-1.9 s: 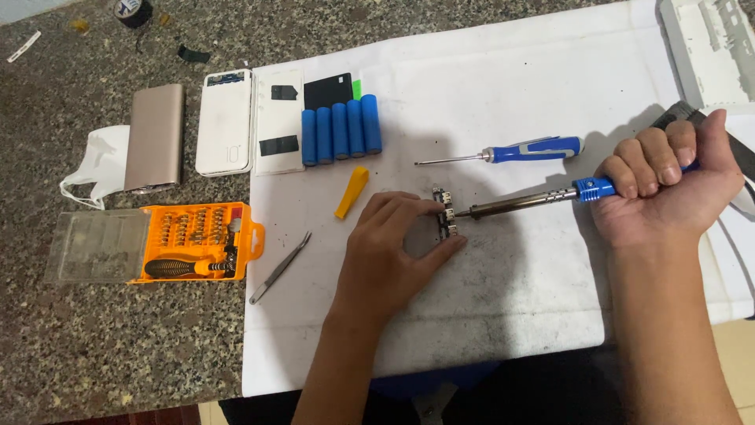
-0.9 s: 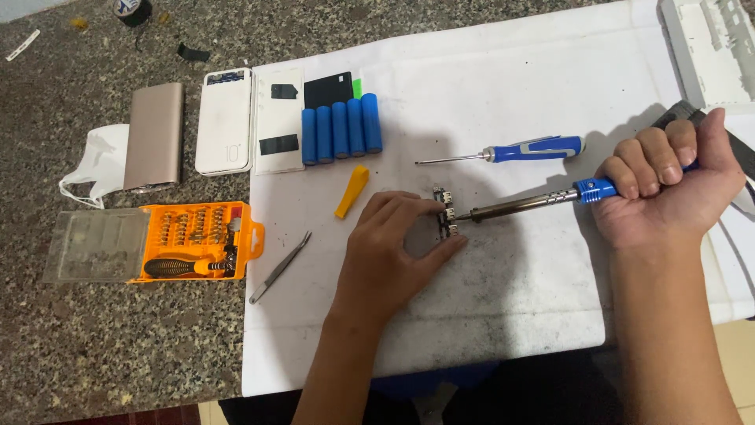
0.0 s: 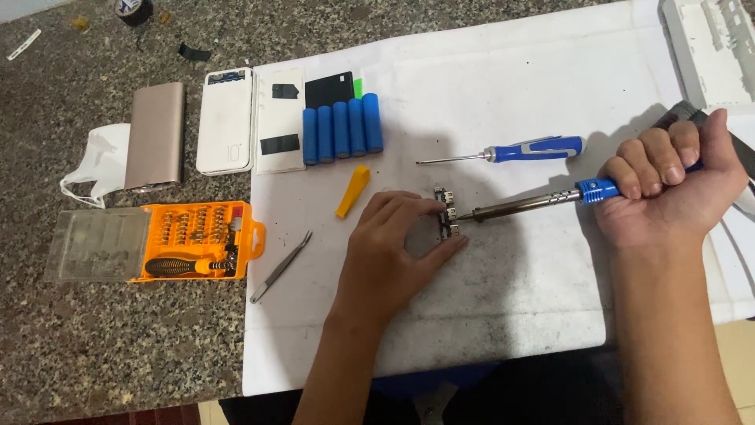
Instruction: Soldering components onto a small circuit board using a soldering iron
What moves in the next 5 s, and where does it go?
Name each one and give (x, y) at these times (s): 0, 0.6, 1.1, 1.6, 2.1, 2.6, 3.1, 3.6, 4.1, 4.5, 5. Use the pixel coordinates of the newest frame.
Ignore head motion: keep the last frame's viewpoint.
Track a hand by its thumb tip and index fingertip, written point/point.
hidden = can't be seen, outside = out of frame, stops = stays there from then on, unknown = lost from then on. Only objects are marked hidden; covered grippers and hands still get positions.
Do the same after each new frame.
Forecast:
left hand: (463, 241)/(442, 207) (464, 241)/(443, 208) (465, 242)/(442, 206) (465, 240)/(442, 207) (465, 239)/(449, 213) (465, 238)/(449, 213) (465, 241)/(450, 211) (465, 240)/(448, 211) (465, 241)/(448, 209) (464, 240)/(443, 197) (463, 239)/(441, 190)

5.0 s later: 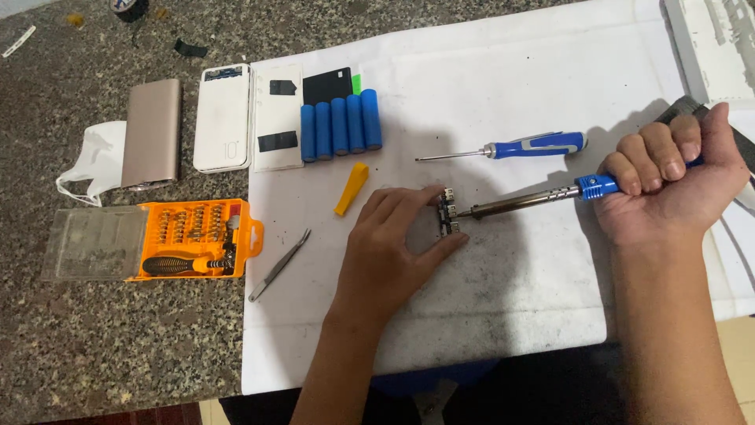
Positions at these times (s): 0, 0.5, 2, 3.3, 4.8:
left hand: (463, 236)/(441, 187) (463, 238)/(429, 173) (461, 238)/(431, 169) (462, 239)/(430, 170) (462, 236)/(437, 181)

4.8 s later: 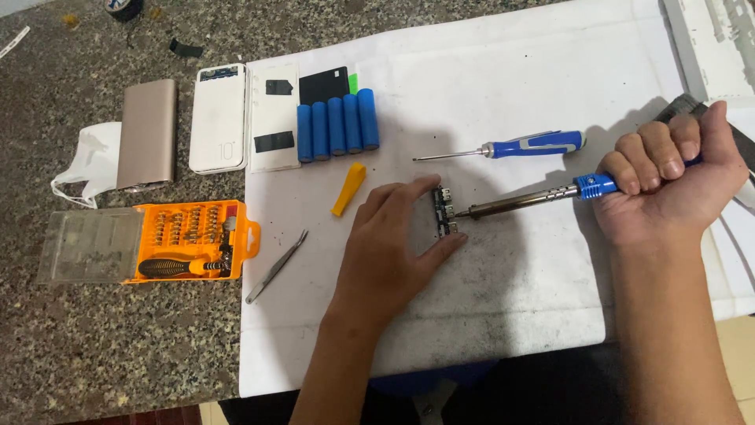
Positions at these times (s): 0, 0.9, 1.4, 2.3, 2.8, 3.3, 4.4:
left hand: (460, 236)/(435, 180) (462, 235)/(443, 211) stops

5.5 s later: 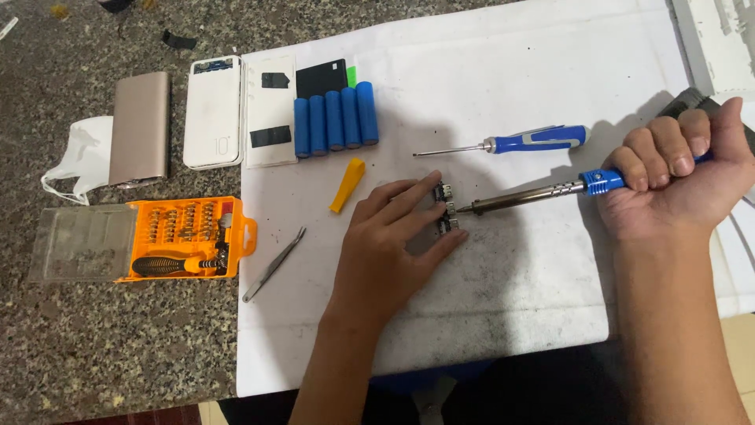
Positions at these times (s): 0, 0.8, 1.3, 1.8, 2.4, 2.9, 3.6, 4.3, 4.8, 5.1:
left hand: (461, 231)/(444, 209) (463, 232)/(446, 214) (461, 235)/(448, 215) (460, 236)/(450, 214) (460, 235)/(446, 211) (459, 230)/(443, 190) (459, 233)/(438, 198) stops

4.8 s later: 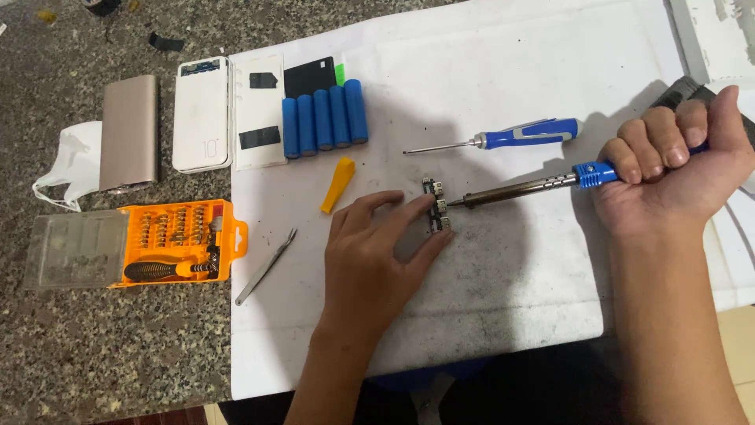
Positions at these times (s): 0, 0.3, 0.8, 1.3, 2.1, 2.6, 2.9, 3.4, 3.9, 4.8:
left hand: (448, 232)/(427, 195) (448, 232)/(427, 195) (447, 230)/(427, 196) (446, 230)/(427, 196) (447, 234)/(428, 196) (447, 234)/(426, 196) (447, 235)/(427, 195) (444, 233)/(419, 184) (427, 216)/(408, 177) (431, 207)/(396, 174)

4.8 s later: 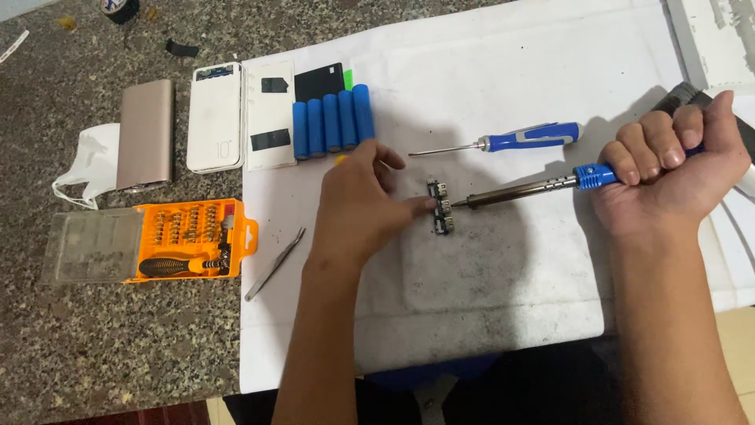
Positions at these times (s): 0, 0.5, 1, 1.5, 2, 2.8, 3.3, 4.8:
left hand: (434, 207)/(401, 175) (413, 200)/(408, 182) (418, 202)/(399, 187) (430, 206)/(397, 191) stops

